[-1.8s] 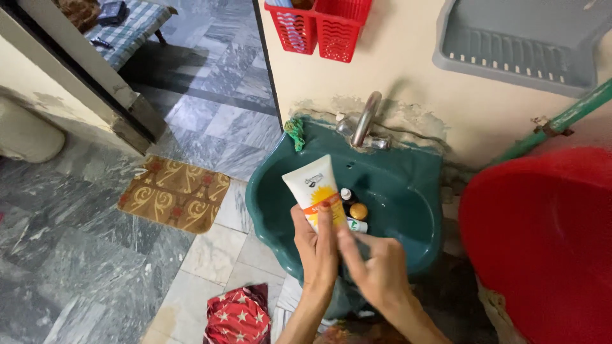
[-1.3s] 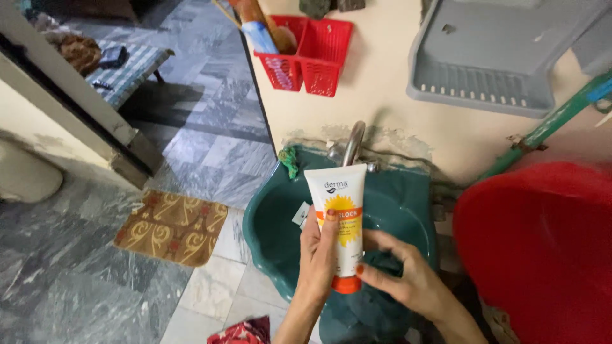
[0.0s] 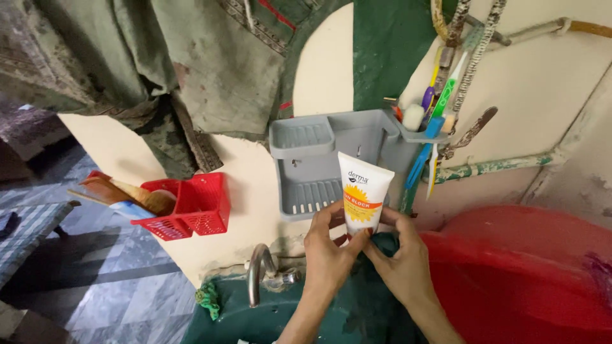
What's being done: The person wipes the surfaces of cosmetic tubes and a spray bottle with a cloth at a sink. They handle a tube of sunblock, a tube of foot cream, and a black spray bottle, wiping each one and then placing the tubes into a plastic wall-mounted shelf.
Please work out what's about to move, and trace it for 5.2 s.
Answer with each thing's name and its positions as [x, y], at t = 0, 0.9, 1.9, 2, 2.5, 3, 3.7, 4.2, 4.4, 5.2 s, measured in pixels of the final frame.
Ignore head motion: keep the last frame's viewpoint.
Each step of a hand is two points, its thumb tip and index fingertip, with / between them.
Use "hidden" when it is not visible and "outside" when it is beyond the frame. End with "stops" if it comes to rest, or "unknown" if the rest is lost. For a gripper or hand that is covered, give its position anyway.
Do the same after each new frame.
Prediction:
white sunblock tube with orange cap: [361, 199] [362, 158] [342, 203] stops
dark green cloth: [373, 291] [381, 263] [373, 282] [366, 299] outside outside outside outside outside outside
left hand: [366, 233]/[346, 203] [368, 184]/[346, 167] [356, 210]/[347, 196] [343, 238]/[337, 226] [263, 342]/[264, 336] outside outside outside/[231, 341] outside/[237, 342] outside
right hand: [361, 240]/[381, 210] [369, 211]/[376, 189] [361, 235]/[370, 206] [356, 252]/[362, 225] outside/[284, 328] outside outside outside outside outside

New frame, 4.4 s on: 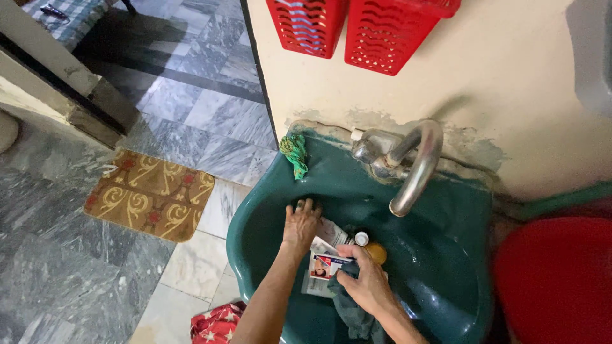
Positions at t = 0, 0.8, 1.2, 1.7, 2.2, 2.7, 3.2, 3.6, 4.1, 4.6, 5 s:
white foot cream tube with black cap: [329, 233] [314, 267] [328, 319] [360, 329] outside outside outside outside outside outside outside
dark green cloth: [356, 306] [366, 342] outside outside outside outside outside outside outside outside outside
left hand: [312, 222]/[316, 210] [307, 238]/[309, 236] [322, 284]/[320, 275] [343, 314]/[354, 299] outside/[368, 319] outside/[328, 299] outside/[333, 305] [301, 338]/[316, 294] [260, 343]/[276, 308] [275, 339]/[293, 310] outside/[300, 301]
right hand: [338, 273]/[339, 248] [354, 310]/[358, 287] [358, 315]/[368, 280] [390, 312]/[387, 303] outside outside outside outside outside/[374, 325] [388, 329]/[352, 313] outside

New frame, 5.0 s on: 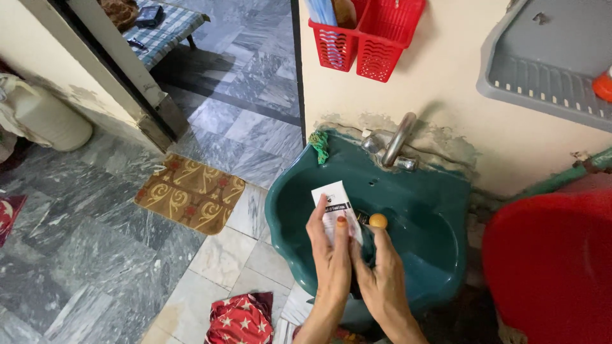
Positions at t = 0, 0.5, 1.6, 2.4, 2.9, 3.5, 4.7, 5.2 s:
white foot cream tube with black cap: [340, 229] [338, 240] [333, 259] [335, 263] [328, 238] [337, 253] [320, 251] [323, 244]
dark green cloth: [364, 263] [342, 264] [342, 254] [344, 252] [340, 275] [360, 293] [358, 295] [368, 291]
left hand: [340, 220]/[321, 198] [324, 227]/[323, 198] [323, 235]/[336, 205] [319, 235]/[328, 205] [301, 225]/[313, 200] [317, 230]/[353, 220] [311, 237]/[327, 221] [310, 232]/[332, 213]
right hand: [354, 240]/[363, 228] [350, 267]/[348, 219] [335, 249]/[347, 201] [340, 248]/[353, 203] [324, 288]/[324, 241] [385, 292]/[368, 311] [372, 253]/[370, 258] [381, 250]/[384, 260]

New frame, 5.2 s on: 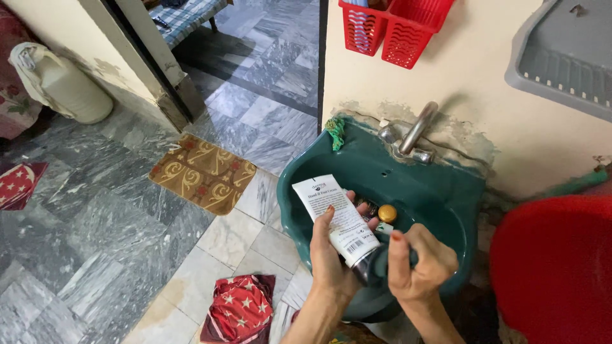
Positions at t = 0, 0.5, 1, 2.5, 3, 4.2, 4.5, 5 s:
white foot cream tube with black cap: [340, 225] [351, 225] [328, 207] [374, 238] [367, 242] [336, 223] [344, 227] [345, 250]
dark green cloth: [384, 270] [370, 264] [340, 278] [411, 254] [395, 256] [345, 254] [347, 247] [351, 232]
left hand: [328, 211]/[351, 195] [330, 210]/[357, 204] [310, 199]/[334, 191] [356, 212]/[360, 198] [346, 209]/[363, 204] [287, 209]/[324, 193] [293, 214]/[332, 194] [316, 219]/[348, 195]
right hand: [400, 231]/[402, 242] [385, 230]/[384, 192] [347, 270]/[336, 221] [402, 232]/[413, 200] [395, 229]/[396, 195] [338, 274]/[328, 242] [339, 267]/[327, 221] [342, 232]/[345, 180]

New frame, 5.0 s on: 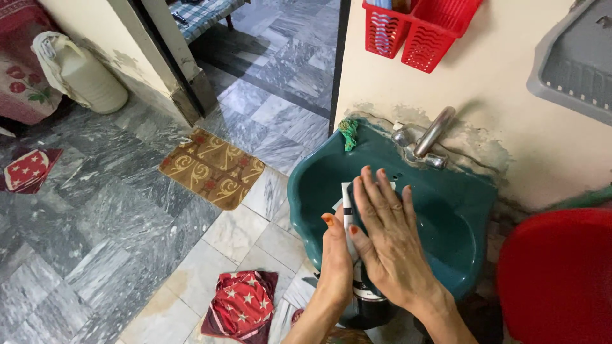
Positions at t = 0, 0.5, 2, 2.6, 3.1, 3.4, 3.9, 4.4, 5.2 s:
white foot cream tube with black cap: [355, 248] [359, 247] [351, 223] [351, 222] [363, 229] [371, 233] [386, 240] [389, 244] [367, 250]
dark green cloth: [363, 229] [371, 230] [397, 257] [400, 257] [389, 265] [385, 269] [396, 260] [398, 254] [379, 269]
left hand: [328, 216]/[360, 194] [341, 215]/[365, 202] [321, 206]/[335, 195] [319, 205]/[334, 197] [335, 204]/[356, 202] [350, 208]/[362, 205] [371, 213]/[382, 212] [379, 219]/[388, 224] [337, 203]/[363, 229]
right hand: [354, 229]/[359, 178] [361, 219]/[378, 173] [404, 256]/[394, 267] [431, 251]/[410, 258] [414, 219]/[391, 197] [389, 219]/[383, 211] [429, 210]/[404, 215] [421, 199]/[399, 219] [390, 218]/[381, 225]

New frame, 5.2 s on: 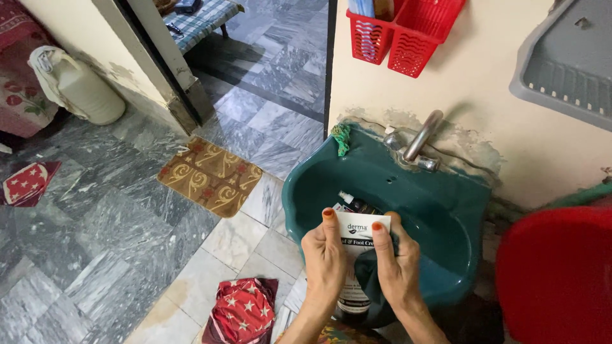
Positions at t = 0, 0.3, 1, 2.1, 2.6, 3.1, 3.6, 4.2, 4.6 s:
white foot cream tube with black cap: [358, 258] [352, 254] [363, 222] [336, 234] [345, 225] [355, 225] [343, 223] [352, 229] [359, 238]
dark green cloth: [370, 277] [365, 283] [369, 290] [378, 245] [379, 245] [379, 260] [385, 259] [368, 251] [380, 219]
left hand: [327, 212]/[354, 237] [318, 207]/[344, 232] [359, 223]/[361, 216] [328, 213]/[344, 216] [329, 212]/[347, 207] [342, 225]/[347, 206] [335, 222]/[337, 197] [356, 245]/[337, 194] [374, 273]/[363, 206]
right hand: [379, 226]/[371, 232] [361, 238]/[364, 231] [373, 221]/[372, 216] [375, 232]/[376, 213] [374, 224]/[365, 213] [366, 221]/[360, 219] [431, 222]/[406, 212] [356, 247]/[343, 216] [370, 219]/[375, 177]

